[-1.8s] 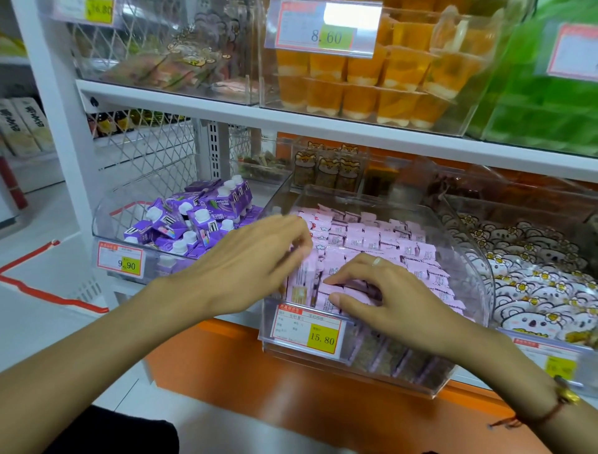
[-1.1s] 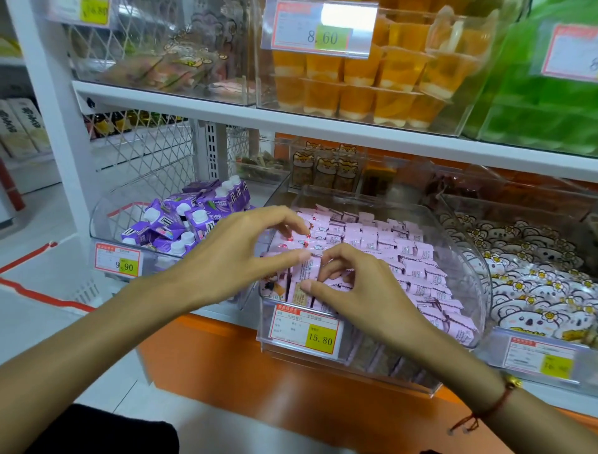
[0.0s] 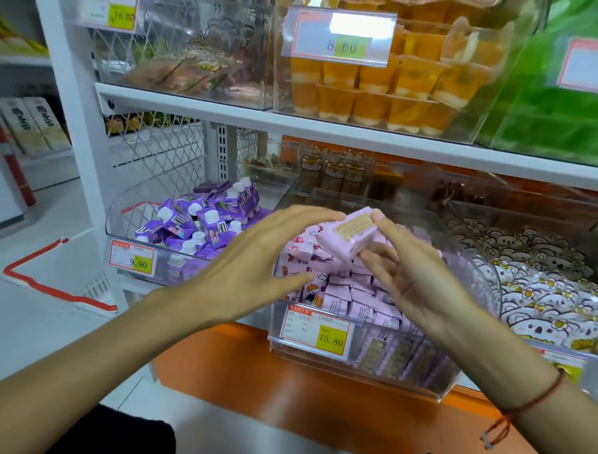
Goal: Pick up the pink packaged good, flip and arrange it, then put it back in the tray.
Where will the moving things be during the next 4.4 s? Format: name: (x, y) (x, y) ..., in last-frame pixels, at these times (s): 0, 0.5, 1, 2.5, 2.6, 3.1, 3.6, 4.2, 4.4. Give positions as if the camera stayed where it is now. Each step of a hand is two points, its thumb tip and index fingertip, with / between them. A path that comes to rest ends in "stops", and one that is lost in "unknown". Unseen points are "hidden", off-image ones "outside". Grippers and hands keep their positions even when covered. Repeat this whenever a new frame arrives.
pink snack packet: (349, 233) (324, 211) (308, 237) (342, 262) (342, 260) hidden hidden hidden hidden
pink snack packet: hidden hidden hidden hidden hidden hidden (353, 197) (329, 227) (321, 224)
left hand: (316, 271)/(342, 214) (320, 202)/(309, 166) (315, 233)/(317, 189) (314, 252)/(327, 240) (298, 231)/(307, 200) (291, 241)/(297, 232) (301, 230)/(295, 214) (322, 244)/(335, 210) (332, 225)/(314, 244)
right hand: (373, 213)/(358, 223) (366, 212)/(339, 247) (309, 291)/(314, 258) (361, 251)/(354, 260) (361, 226)/(356, 229) (342, 214)/(342, 217) (372, 173)/(372, 178) (366, 211)/(350, 219) (366, 195)/(357, 193)

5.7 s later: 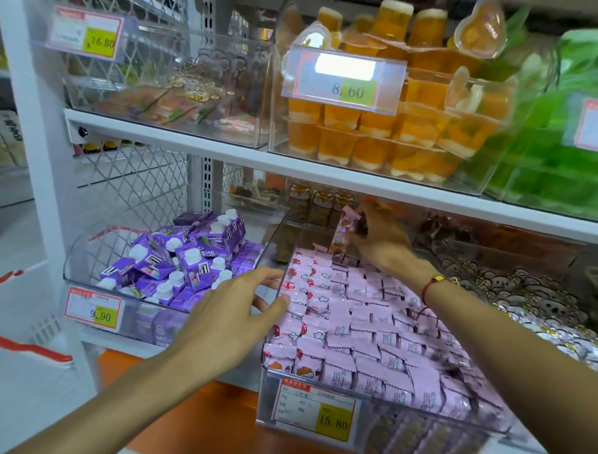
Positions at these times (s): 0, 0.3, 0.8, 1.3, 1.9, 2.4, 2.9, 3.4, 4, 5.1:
pink snack packet: (344, 231) (337, 253) hidden hidden hidden hidden hidden hidden hidden hidden
pink snack packet: hidden hidden hidden hidden hidden (347, 262) (347, 244) (363, 236) (378, 238) (336, 255)
left hand: (292, 293)/(288, 271) (293, 293)/(292, 271) (303, 268)/(300, 233) (281, 286)/(287, 265) (345, 255)/(349, 250) (346, 255)/(347, 253) (338, 228)/(343, 219) (343, 211)/(352, 217) (364, 250)/(363, 237) (317, 255)/(333, 246)
right hand: (347, 233)/(355, 218) (341, 254)/(339, 248) (358, 273)/(356, 258) (351, 288)/(349, 269) (353, 287)/(351, 266) (350, 274)/(350, 258) (349, 280)/(347, 267) (376, 236)/(380, 229) (392, 234)/(392, 228) (362, 259)/(344, 252)

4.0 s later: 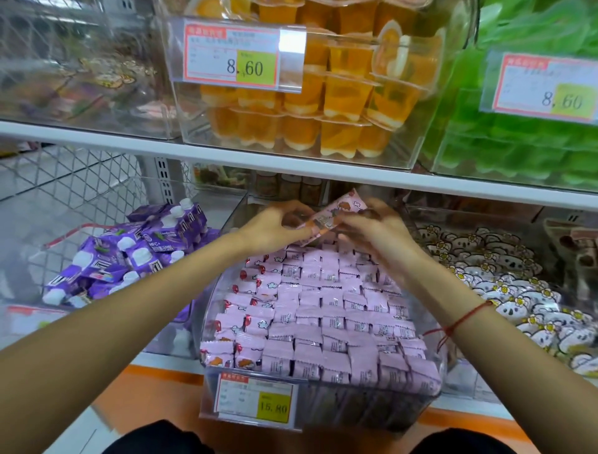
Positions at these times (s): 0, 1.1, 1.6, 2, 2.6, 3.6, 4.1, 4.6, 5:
pink snack packet: (331, 216) (297, 235) (308, 237) hidden hidden hidden hidden hidden hidden
pink snack packet: hidden hidden hidden hidden (317, 227) (348, 228) (344, 210) (313, 233) (313, 241)
left hand: (317, 230)/(316, 216) (276, 238)/(294, 226) (277, 240)/(297, 236) (319, 236)/(323, 237) (324, 210)/(322, 210) (335, 234)/(336, 220) (298, 234)/(307, 230) (296, 233)/(303, 225) (295, 238)/(313, 231)
right hand: (340, 213)/(343, 204) (322, 237)/(305, 231) (334, 250)/(327, 246) (328, 268)/(328, 247) (328, 268)/(329, 247) (345, 238)/(360, 219) (349, 208)/(366, 197) (318, 239)/(319, 224) (336, 235)/(317, 224)

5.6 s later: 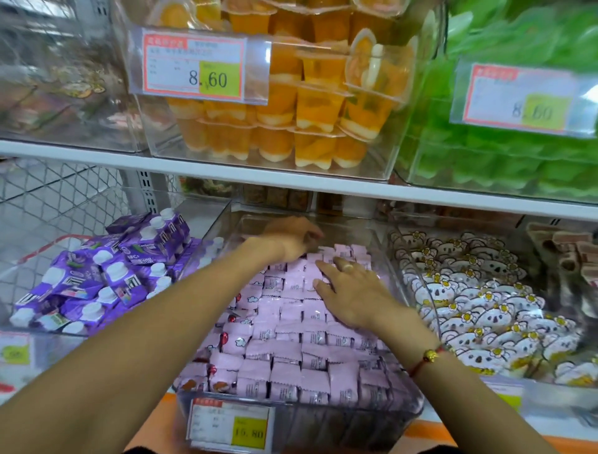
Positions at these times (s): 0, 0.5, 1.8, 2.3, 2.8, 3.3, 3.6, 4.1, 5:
pink snack packet: hidden hidden (321, 238) (341, 225) (308, 248) hidden hidden hidden hidden
pink snack packet: hidden hidden hidden hidden hidden hidden hidden (342, 250) (356, 244)
left hand: (313, 239)/(324, 236) (323, 247)/(326, 245) (301, 244)/(305, 229) (289, 245)/(306, 238) (275, 241)/(299, 225) (297, 245)/(313, 238) (335, 238)/(344, 238) (336, 237)/(340, 243) (332, 238)/(328, 228)
right hand: (315, 277)/(317, 257) (316, 278)/(317, 256) (376, 207)/(343, 232) (345, 218)/(351, 218) (322, 244)/(312, 239) (374, 268)/(362, 251) (402, 286)/(392, 274) (439, 299)/(433, 308) (347, 259)/(348, 238)

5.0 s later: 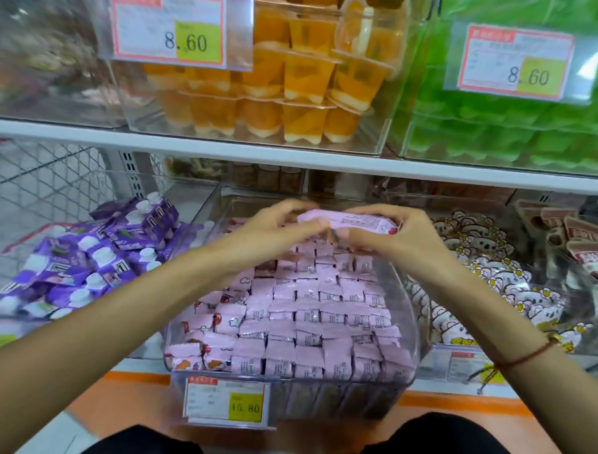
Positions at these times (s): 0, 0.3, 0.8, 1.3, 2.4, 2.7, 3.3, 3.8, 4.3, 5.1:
pink snack packet: (348, 223) (348, 223) (332, 208) (329, 212) hidden hidden hidden hidden hidden hidden
pink snack packet: hidden hidden hidden hidden (353, 234) (353, 234) (349, 229) (344, 217) (358, 230) (363, 206)
left hand: (323, 217)/(319, 208) (317, 230)/(317, 224) (290, 231)/(294, 226) (304, 230)/(307, 227) (347, 224)/(348, 223) (346, 228)/(346, 231) (346, 218)/(349, 220) (311, 203)/(319, 201) (337, 210)/(346, 207) (319, 229)/(331, 221)
right hand: (339, 237)/(340, 217) (353, 235)/(347, 219) (343, 205)/(344, 199) (324, 219)/(328, 196) (391, 261)/(383, 245) (391, 268)/(380, 249) (389, 254)/(385, 240) (356, 238)/(369, 200) (380, 207)/(369, 232) (370, 211)/(376, 190)

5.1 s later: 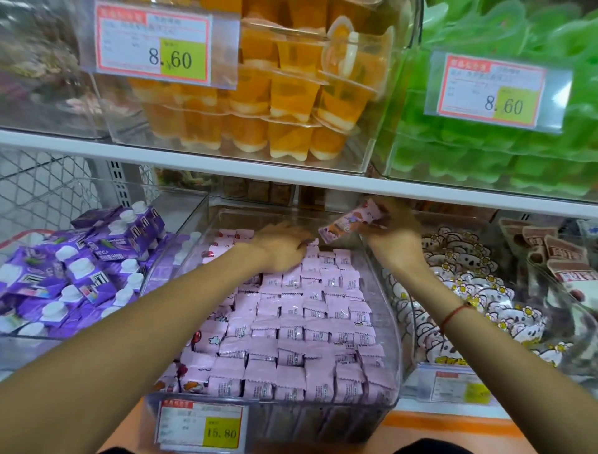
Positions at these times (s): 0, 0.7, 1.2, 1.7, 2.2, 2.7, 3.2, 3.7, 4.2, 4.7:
pink snack packet: (350, 221) (328, 251) hidden hidden hidden hidden hidden hidden hidden hidden
pink snack packet: hidden hidden hidden hidden (265, 226) (260, 226) (248, 224) (243, 226) (256, 236) (262, 240)
left hand: (307, 243)/(319, 235) (320, 248)/(333, 240) (188, 258)/(187, 232) (177, 278)/(187, 255) (178, 280)/(189, 259) (263, 237)/(260, 216) (226, 192)/(237, 212) (237, 231)/(234, 209) (255, 230)/(267, 211) (255, 238)/(267, 239)
right hand: (357, 226)/(363, 205) (335, 239)/(326, 241) (287, 233)/(277, 233) (259, 241)/(261, 245) (282, 198)/(282, 202) (286, 226)/(275, 225) (270, 213)/(268, 217) (262, 262)/(261, 245) (264, 263)/(271, 248) (294, 252)/(288, 229)

